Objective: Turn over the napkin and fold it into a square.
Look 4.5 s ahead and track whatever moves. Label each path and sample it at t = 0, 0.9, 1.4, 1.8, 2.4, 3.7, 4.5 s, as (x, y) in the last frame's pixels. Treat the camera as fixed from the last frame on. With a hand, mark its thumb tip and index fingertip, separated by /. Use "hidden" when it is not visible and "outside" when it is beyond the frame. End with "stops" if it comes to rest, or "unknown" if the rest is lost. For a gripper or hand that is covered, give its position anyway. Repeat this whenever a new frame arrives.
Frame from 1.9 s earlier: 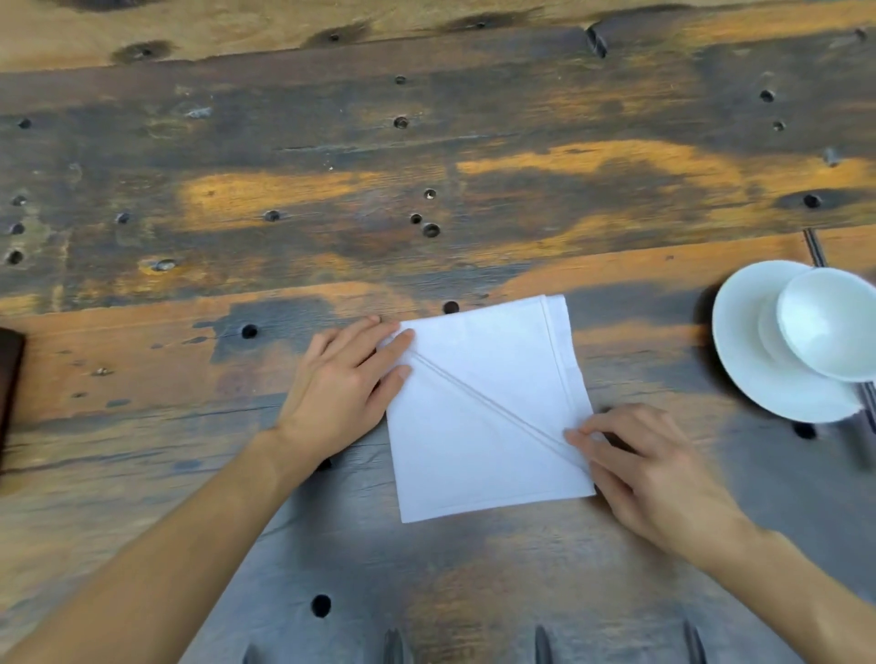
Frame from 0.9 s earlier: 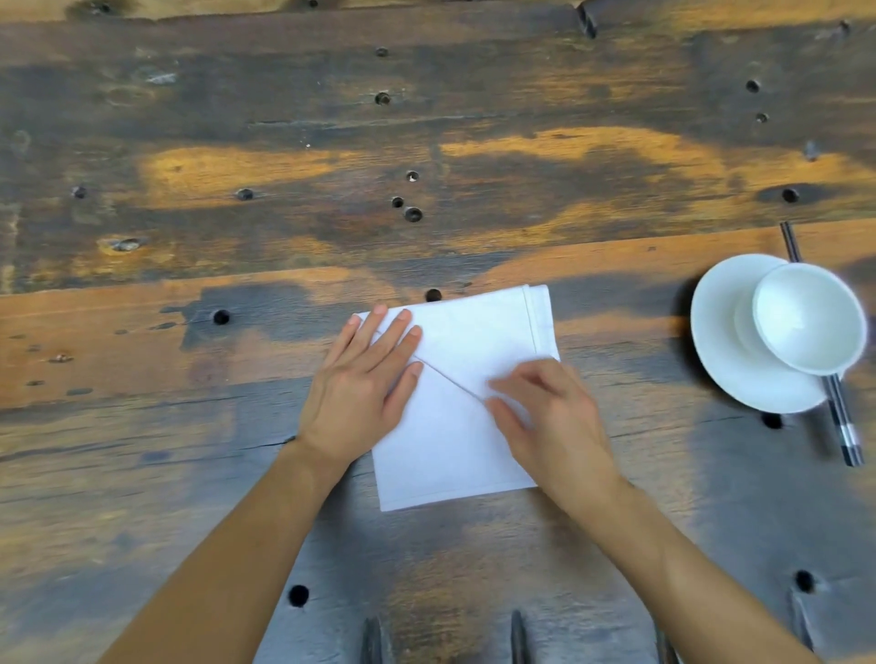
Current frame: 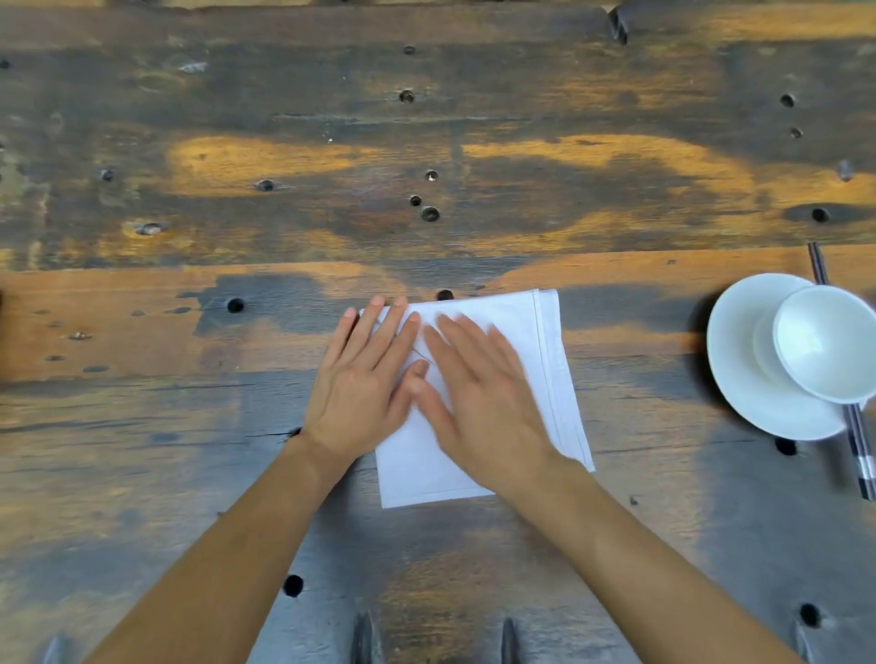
white cloth napkin: (475, 396) (469, 400) (471, 398) (478, 396) (480, 400) (535, 403) (513, 397)
left hand: (414, 358)/(406, 312) (411, 373)/(389, 316) (409, 371)/(387, 312) (396, 372)/(394, 320) (405, 386)/(391, 336) (487, 403)/(468, 339) (445, 440)/(416, 385)
right hand: (418, 377)/(430, 330) (446, 320)/(470, 268) (525, 405)/(560, 350) (397, 389)/(425, 329) (534, 434)/(540, 374) (466, 372)/(458, 313) (487, 325)/(489, 270)

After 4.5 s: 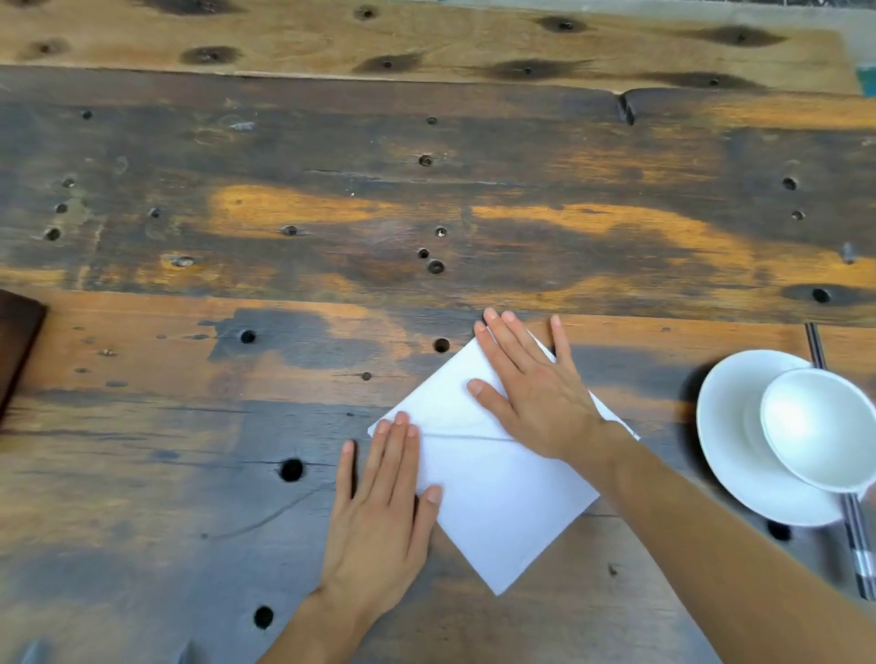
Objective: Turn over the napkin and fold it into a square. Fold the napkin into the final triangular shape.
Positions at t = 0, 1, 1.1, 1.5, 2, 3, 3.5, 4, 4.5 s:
white cloth napkin: (498, 449) (506, 446) (506, 447) (508, 447) (502, 446) (499, 410) (503, 399) stops
left hand: (428, 486)/(406, 428) (422, 497)/(388, 437) (422, 497)/(388, 436) (418, 497)/(392, 436) (464, 545)/(469, 529) (439, 414)/(435, 413) (443, 384)/(417, 402) (434, 388)/(409, 404) (458, 398)/(455, 354)
right hand: (477, 377)/(486, 323) (509, 476)/(542, 415) (535, 475)/(569, 414) (558, 482)/(589, 414) (509, 583)/(505, 532) (549, 430)/(560, 431) (556, 399)/(571, 416) (553, 384)/(574, 399) (556, 380)/(571, 365)

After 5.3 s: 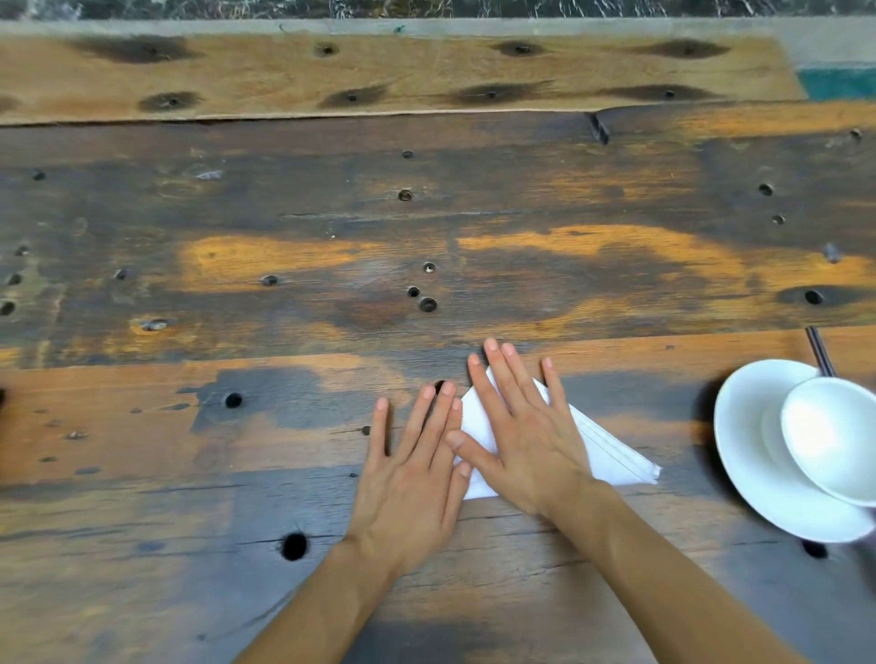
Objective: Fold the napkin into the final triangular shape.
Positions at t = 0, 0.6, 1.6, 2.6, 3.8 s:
white cloth napkin: (509, 445) (511, 441) (531, 450) (515, 440) (561, 456)
left hand: (457, 460)/(447, 404) (427, 576)/(410, 496) (550, 470)/(539, 401) (523, 438)/(477, 366) (581, 552)/(520, 462)
right hand: (455, 428)/(479, 360) (373, 511)/(391, 440) (584, 504)/(606, 431) (528, 497)/(551, 409) (599, 445)/(585, 380)

